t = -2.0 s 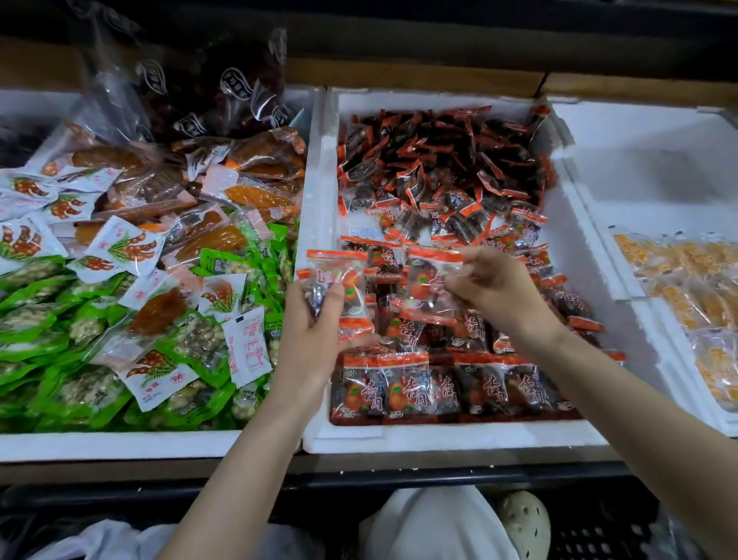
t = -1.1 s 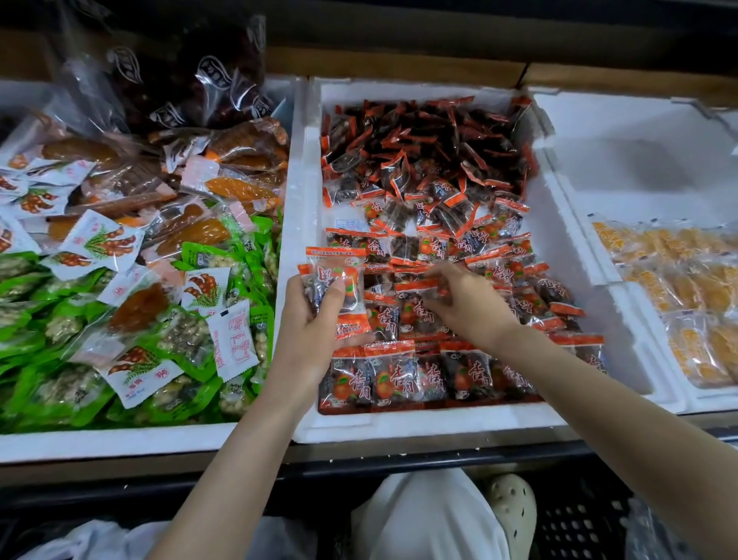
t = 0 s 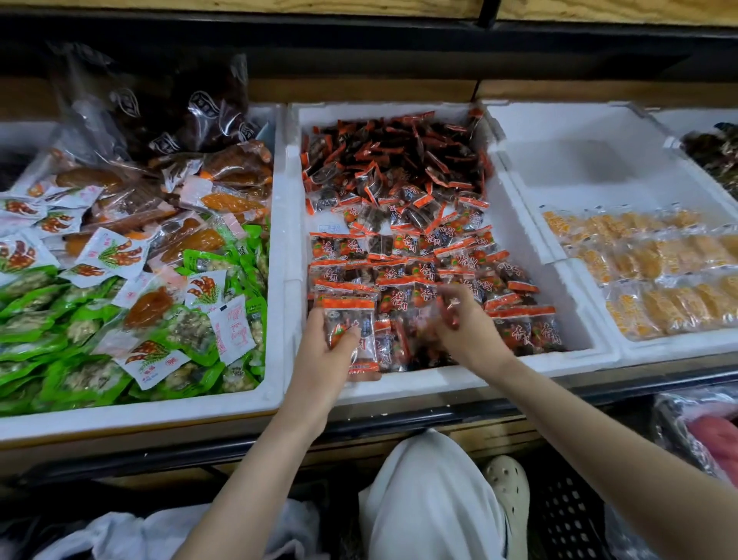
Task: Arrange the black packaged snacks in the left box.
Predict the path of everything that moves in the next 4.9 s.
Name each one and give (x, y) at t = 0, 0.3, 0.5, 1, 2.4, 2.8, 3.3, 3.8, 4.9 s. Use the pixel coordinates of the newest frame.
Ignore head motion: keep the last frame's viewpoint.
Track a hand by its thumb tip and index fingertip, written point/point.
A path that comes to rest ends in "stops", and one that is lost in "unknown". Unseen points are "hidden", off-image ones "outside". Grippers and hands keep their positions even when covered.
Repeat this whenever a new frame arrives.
black snack packet with orange edges: (424, 333) (409, 342) (412, 345) (409, 339) (444, 343) (444, 343) hidden hidden hidden
small stack of black snack packets: (349, 335) (338, 339) (335, 338) (335, 339) (339, 353) (339, 355) (330, 370) hidden hidden
left hand: (354, 323)/(354, 303) (339, 329)/(336, 313) (336, 329)/(333, 311) (336, 334)/(335, 315) (435, 360)/(436, 337) (442, 365)/(441, 337) (406, 221)/(399, 201) (407, 227)/(392, 190) (381, 185)/(392, 188)
right hand: (431, 317)/(434, 293) (400, 344)/(409, 316) (409, 341)/(411, 332) (412, 330)/(421, 308) (474, 312)/(467, 311) (474, 324)/(463, 306) (429, 221)/(436, 182) (425, 201)/(418, 173) (412, 218)/(428, 212)

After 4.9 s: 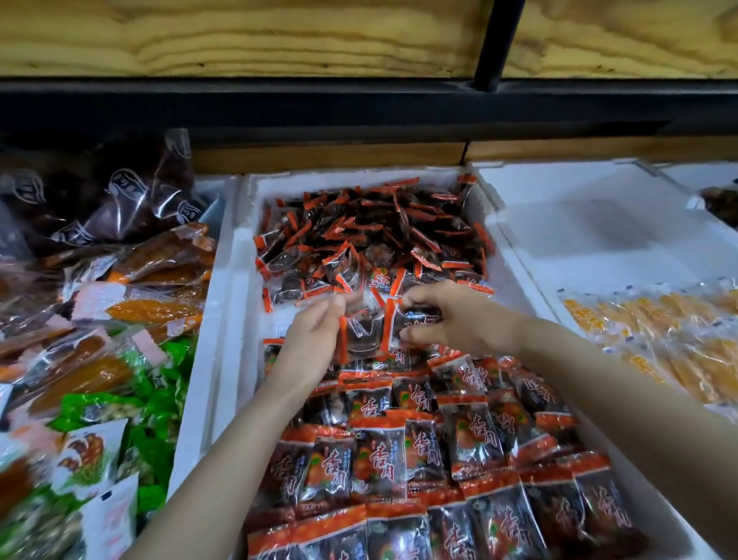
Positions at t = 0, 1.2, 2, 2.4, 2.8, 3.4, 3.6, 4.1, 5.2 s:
black snack packet with orange edges: (361, 331) (237, 303) (230, 304) (269, 306) (283, 307) (256, 299) (267, 301) (315, 326) (325, 386)
black snack packet with orange edges: (415, 312) (345, 298) (265, 310) (293, 319) (311, 346) (335, 343) (320, 351) hidden hidden
left hand: (349, 291)/(366, 288) (267, 297)/(224, 279) (246, 287)/(230, 287) (272, 303)/(272, 298) (293, 314)/(285, 294) (266, 305)/(257, 290) (276, 308)/(267, 294) (306, 337)/(305, 317) (339, 438)/(335, 405)
right hand: (396, 333)/(417, 329) (349, 290)/(355, 307) (288, 307)/(292, 299) (304, 313)/(312, 298) (300, 334)/(292, 330) (331, 333)/(345, 335) (312, 343)/(336, 316) (337, 301)/(331, 324) (321, 375)/(336, 362)

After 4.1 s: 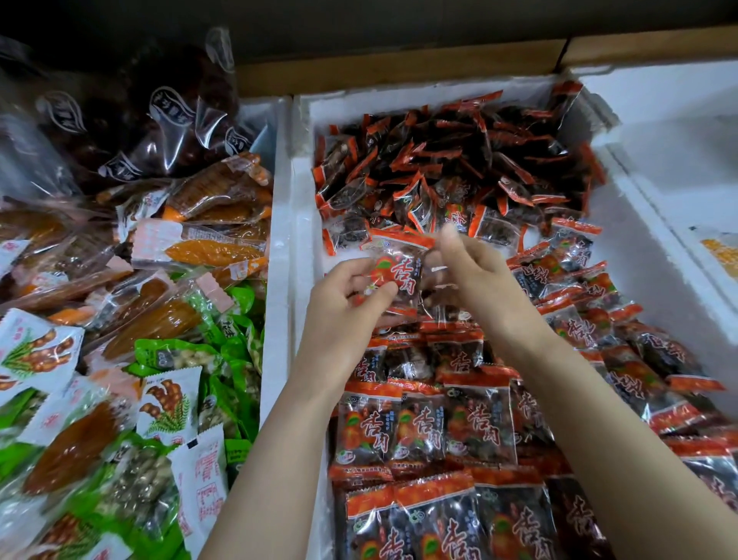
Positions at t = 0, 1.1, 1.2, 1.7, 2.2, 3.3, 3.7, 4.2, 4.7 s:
black snack packet with orange edges: (398, 269) (409, 337) (411, 339) (419, 354) hidden hidden hidden hidden hidden
black snack packet with orange edges: hidden hidden hidden hidden (420, 243) (399, 199) (405, 202) (438, 213) (473, 225)
black snack packet with orange edges: hidden (512, 233) (512, 233) (512, 233) (496, 224) (448, 196) (455, 202) (484, 213) (521, 229)
left hand: (390, 281)/(385, 259) (434, 396)/(423, 358) (431, 396)/(419, 358) (432, 391)/(421, 343) (438, 258)/(408, 228) (447, 195)/(435, 187) (454, 201)/(436, 193) (487, 214)/(464, 202) (517, 225)/(485, 211)
right hand: (428, 238)/(418, 267) (405, 325)/(421, 311) (407, 324)/(417, 308) (400, 346)/(401, 328) (493, 238)/(484, 206) (469, 216)/(477, 189) (482, 306)/(454, 263) (550, 265)/(524, 237) (614, 278)/(581, 243)

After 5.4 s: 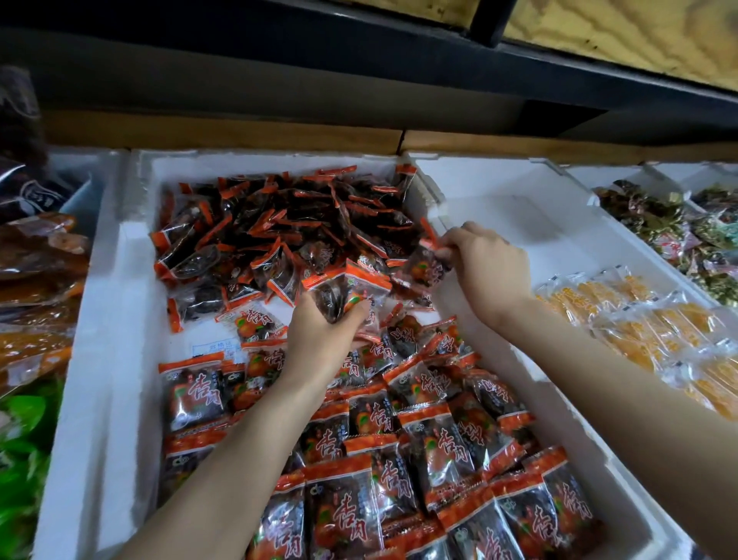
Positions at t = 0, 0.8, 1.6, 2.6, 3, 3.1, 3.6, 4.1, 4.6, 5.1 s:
black snack packet with orange edges: (327, 293) (339, 289) (339, 290) (378, 304) (356, 302) (353, 298) (352, 295) (352, 298) (340, 297) (386, 315)
black snack packet with orange edges: (366, 298) (384, 293) (382, 295) (425, 303) (422, 317) (422, 312) (459, 308) (443, 324) hidden hidden
black snack packet with orange edges: (423, 267) (441, 342) hidden hidden hidden hidden hidden hidden hidden hidden
black snack packet with orange edges: hidden hidden hidden hidden (387, 308) (384, 306) (394, 312) (399, 315) (426, 306) hidden
left hand: (365, 296)/(338, 288) (392, 302)/(365, 290) (389, 303)/(356, 286) (410, 299)/(414, 291) (406, 313)/(382, 286) (394, 303)/(376, 285) (394, 302)/(376, 289) (389, 303)/(381, 305) (358, 289)/(361, 287) (392, 316)/(387, 299)
right hand: (442, 244)/(443, 243) (456, 341)/(430, 314) (417, 347)/(391, 312) (433, 297)/(440, 300) (393, 354)/(402, 286) (392, 351)/(404, 278) (457, 333)/(439, 277) (462, 320)/(426, 281) (430, 298)/(429, 283) (402, 310)/(400, 302)

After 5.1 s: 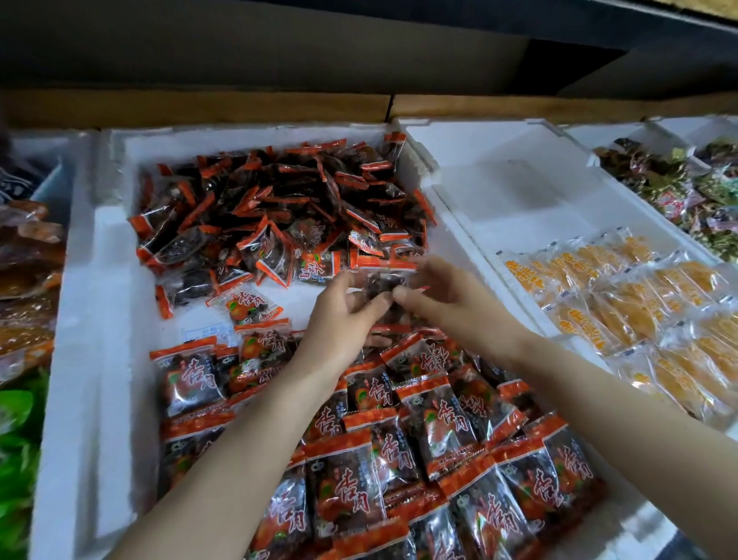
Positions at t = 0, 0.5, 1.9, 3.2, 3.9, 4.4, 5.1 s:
black snack packet with orange edges: (378, 289) (393, 291) (376, 318) (371, 315) hidden hidden hidden
handful of black snack packets: hidden hidden hidden (261, 226) (274, 334) (201, 406) outside
left hand: (386, 290)/(381, 274) (383, 285)/(381, 259) (356, 340)/(332, 306) (278, 236)/(262, 226) (281, 300)/(292, 302) (268, 397)/(224, 382) outside
right hand: (396, 284)/(394, 276) (416, 325)/(410, 295) (369, 298)/(367, 284) (377, 187)/(367, 169) (340, 366)/(306, 344) (303, 435)/(300, 357) outside

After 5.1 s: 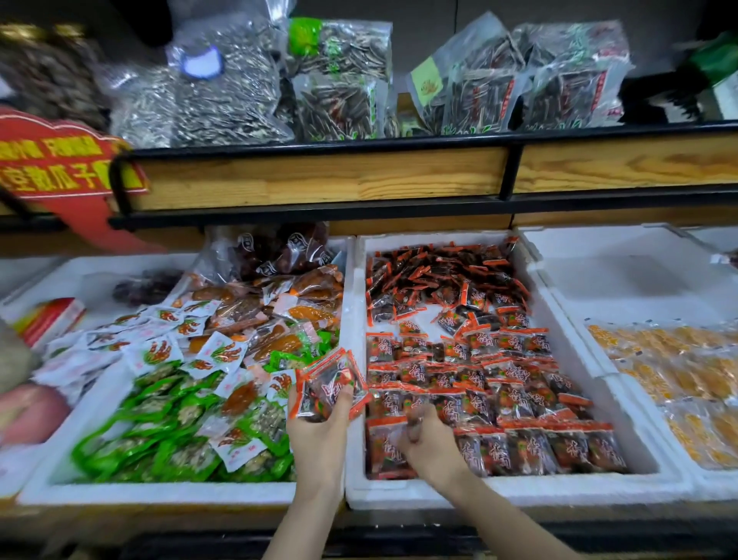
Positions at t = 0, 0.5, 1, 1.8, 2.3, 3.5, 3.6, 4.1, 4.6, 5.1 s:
handful of black snack packets: (330, 388) (351, 446) (364, 462) (384, 511) (375, 494) (380, 491) (377, 487) (402, 466) (422, 450) (422, 444)
black snack packet with orange edges: hidden hidden (428, 436) (480, 488) (432, 443) (470, 423) (470, 435) (469, 455) hidden hidden
left hand: (346, 382)/(324, 388) (370, 445)/(356, 428) (390, 450)/(373, 433) (410, 508)/(384, 472) (385, 489)/(361, 460) (394, 505)/(384, 471) (390, 503)/(378, 467) (404, 474)/(400, 452) (429, 437)/(418, 414) (416, 433)/(417, 404)
right hand: (399, 435)/(406, 415) (393, 409)/(377, 422) (427, 455)/(431, 451) (481, 480)/(491, 459) (437, 437)/(443, 415) (487, 432)/(496, 412) (489, 441)/(492, 409) (459, 433)/(458, 416) (501, 414)/(513, 400) (463, 426)/(482, 412)

